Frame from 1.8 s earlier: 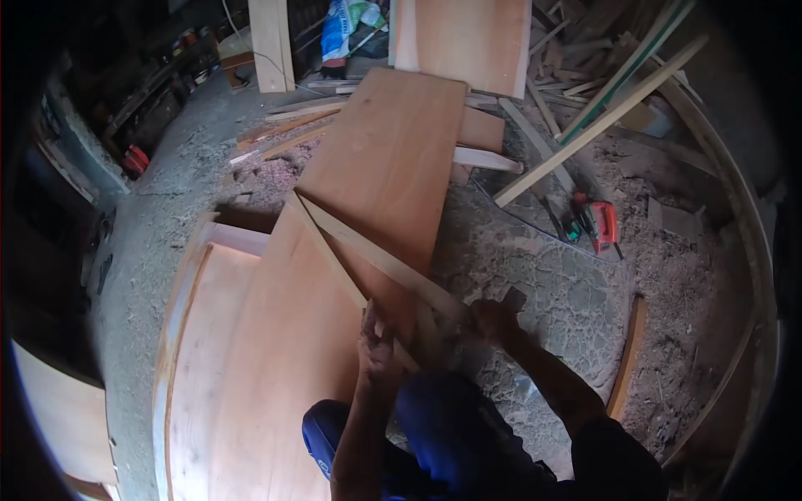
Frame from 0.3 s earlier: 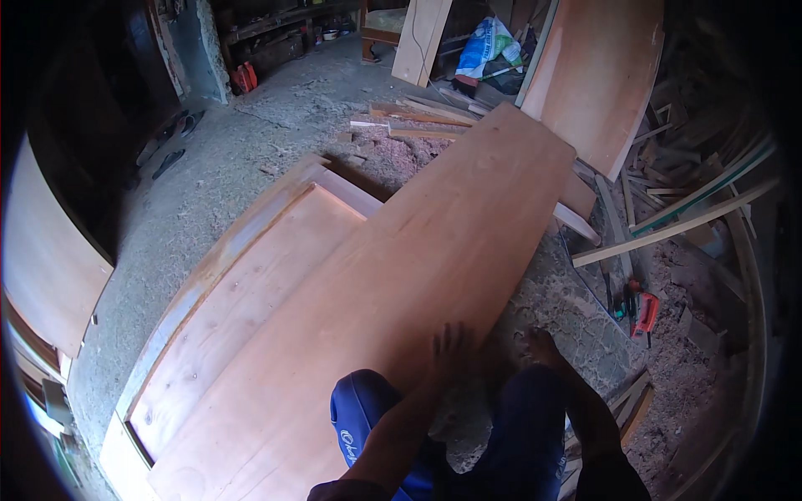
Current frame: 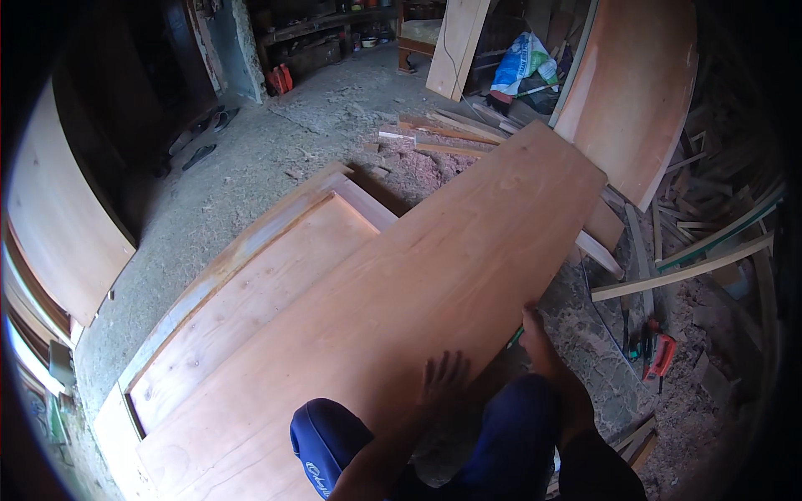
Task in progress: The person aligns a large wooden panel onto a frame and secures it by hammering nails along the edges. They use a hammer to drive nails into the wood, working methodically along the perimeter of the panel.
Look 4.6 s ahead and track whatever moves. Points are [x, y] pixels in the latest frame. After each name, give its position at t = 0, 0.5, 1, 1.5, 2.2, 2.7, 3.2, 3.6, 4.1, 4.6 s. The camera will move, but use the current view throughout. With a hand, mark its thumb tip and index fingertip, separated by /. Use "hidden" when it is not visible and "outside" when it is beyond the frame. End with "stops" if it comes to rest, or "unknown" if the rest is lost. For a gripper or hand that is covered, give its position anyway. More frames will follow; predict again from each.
large plywood panel: [395, 307] [415, 274] [435, 271] [422, 272] [420, 258] [436, 241] [418, 258] [418, 258] [391, 269] [385, 254]
hand saw: hidden hidden hidden hidden hidden [520, 242] [533, 281] [572, 347] [524, 223] [446, 225]
green pencil: [515, 337] [498, 310] [511, 318] [523, 327] [523, 327] [523, 327] [523, 327] [523, 327] hidden hidden
left hand: [468, 389]/[466, 359] [426, 348]/[421, 326] [436, 334]/[433, 314] [394, 372]/[390, 343] [421, 335]/[423, 314] [401, 344]/[408, 320] [412, 333]/[411, 313] [393, 263]/[386, 244] [372, 227]/[359, 212] [358, 215]/[348, 204]
right hand: [524, 301]/[518, 305] [485, 283]/[480, 290] [511, 324]/[512, 313] [482, 285]/[484, 287] [498, 258]/[501, 253] [515, 262]/[513, 247] [541, 316]/[537, 302] [583, 400]/[580, 379] [572, 259]/[577, 236] [486, 264]/[486, 249]

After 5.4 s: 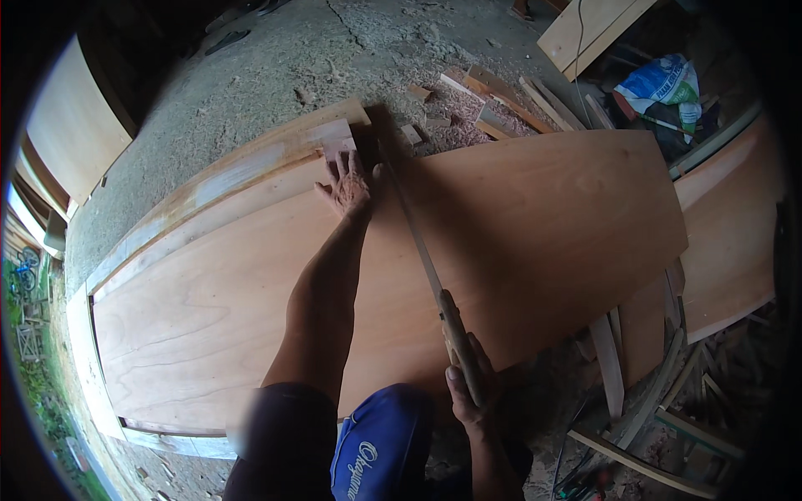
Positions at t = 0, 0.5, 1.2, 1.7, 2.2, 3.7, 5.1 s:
hand saw: [435, 282] [433, 283] [431, 264] [429, 249] [440, 246] [433, 272] [442, 305]
right hand: [449, 373]/[466, 338] [445, 370]/[468, 336] [444, 343]/[463, 312] [439, 318]/[455, 289] [447, 298]/[464, 268] [444, 334]/[455, 303] [454, 372]/[464, 340]

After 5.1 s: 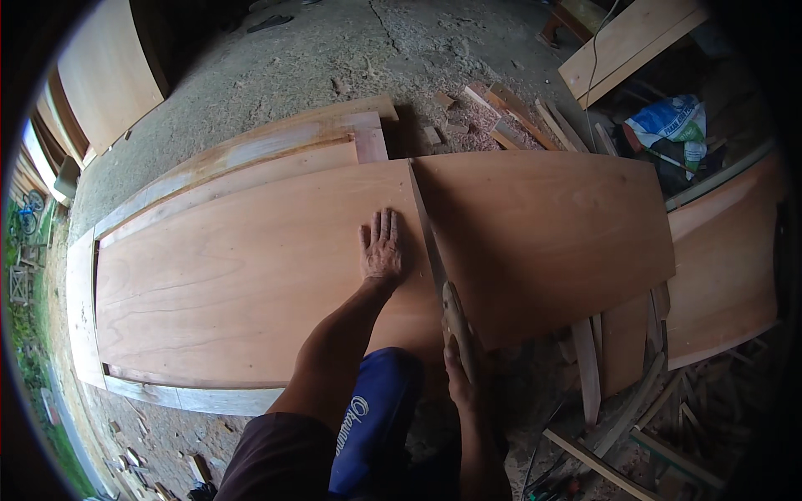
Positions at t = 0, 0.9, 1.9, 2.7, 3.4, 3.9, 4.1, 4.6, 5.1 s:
hand saw: [442, 278] [448, 283] [455, 357] [452, 326] [459, 395] [461, 399] [462, 355] [463, 366] [464, 380]
right hand: [447, 340]/[458, 314] [447, 355]/[457, 332] [461, 430]/[471, 408] [451, 379]/[457, 362] [464, 462]/[476, 446] [457, 468]/[467, 444] [454, 413]/[467, 390] [455, 423]/[469, 402] [456, 441]/[471, 416]

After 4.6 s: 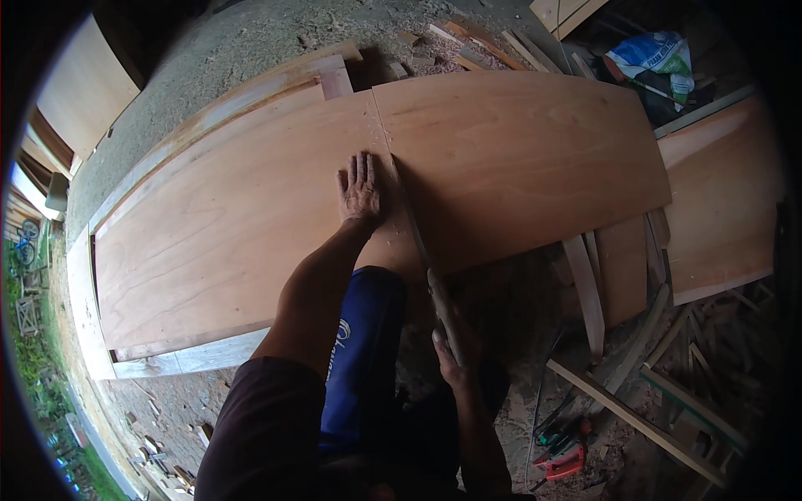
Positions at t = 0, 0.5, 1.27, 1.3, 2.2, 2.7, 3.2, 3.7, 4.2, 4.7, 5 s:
large plywood panel: [294, 209] [294, 209] [294, 209] [294, 209] [294, 209] [294, 209] [227, 223] [182, 258] [196, 252] [175, 298] [157, 275]
hand saw: [429, 266] [435, 286] [438, 297] [440, 296] [450, 301] [596, 257] [563, 293] [563, 312] stops
right hand: [440, 346]/[452, 321] [446, 368]/[458, 339] [449, 377]/[455, 350] [447, 374]/[454, 346] [452, 393]/[466, 371] [544, 337]/[554, 315] [525, 333]/[534, 310] [436, 248]/[443, 222] [442, 188]/[449, 179] [435, 205]/[444, 199] [431, 188]/[444, 179]

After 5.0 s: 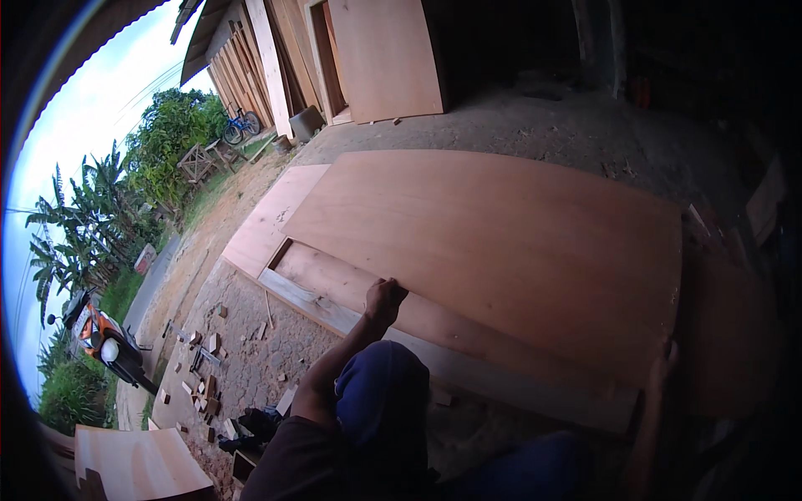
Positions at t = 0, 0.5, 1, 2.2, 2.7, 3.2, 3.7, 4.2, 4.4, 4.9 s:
large plywood panel: [489, 238] [510, 214] [493, 248] [502, 241] stops
clear plastic bag of nails: hidden hidden hidden hidden outside outside outside [504, 327] [505, 306] [513, 303]
left hand: [405, 287]/[398, 296] [405, 263]/[412, 269] [394, 277]/[391, 256] [282, 339]/[280, 331] [357, 232]/[369, 226] [430, 300]/[445, 299] [430, 290]/[450, 286] [487, 274]/[499, 302] [505, 266]/[525, 299] [499, 268]/[522, 290]
right hand: [661, 338]/[666, 338] [671, 296]/[676, 281] [639, 356]/[650, 347] [513, 264]/[513, 254] [587, 391]/[592, 374] outside outside [515, 331]/[514, 329] [508, 307]/[507, 309] [519, 305]/[514, 301]

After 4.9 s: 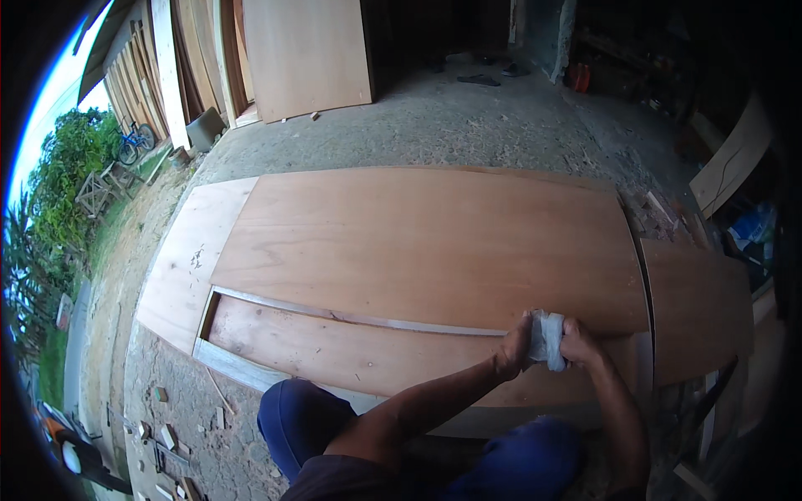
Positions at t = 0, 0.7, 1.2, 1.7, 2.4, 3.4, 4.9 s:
large plywood panel: [432, 244] [432, 244] [432, 244] [432, 244] [432, 244] [393, 236] [411, 252]
clear plastic bag of nails: [546, 338] [461, 267] [392, 273] [488, 274] outside hidden hidden
green-handled hammer: outside outside outside outside outside [414, 288] [382, 271]
left hand: [532, 307]/[557, 325] [449, 252]/[463, 251] [375, 262]/[386, 256] [496, 278]/[508, 276] [538, 290]/[539, 290] [269, 263]/[254, 258] [258, 277]/[237, 281]
right hand: [555, 340]/[547, 336] [460, 263]/[458, 257] [444, 240]/[443, 243] [500, 290]/[499, 258] outside [432, 299]/[421, 285] [391, 248]/[383, 230]

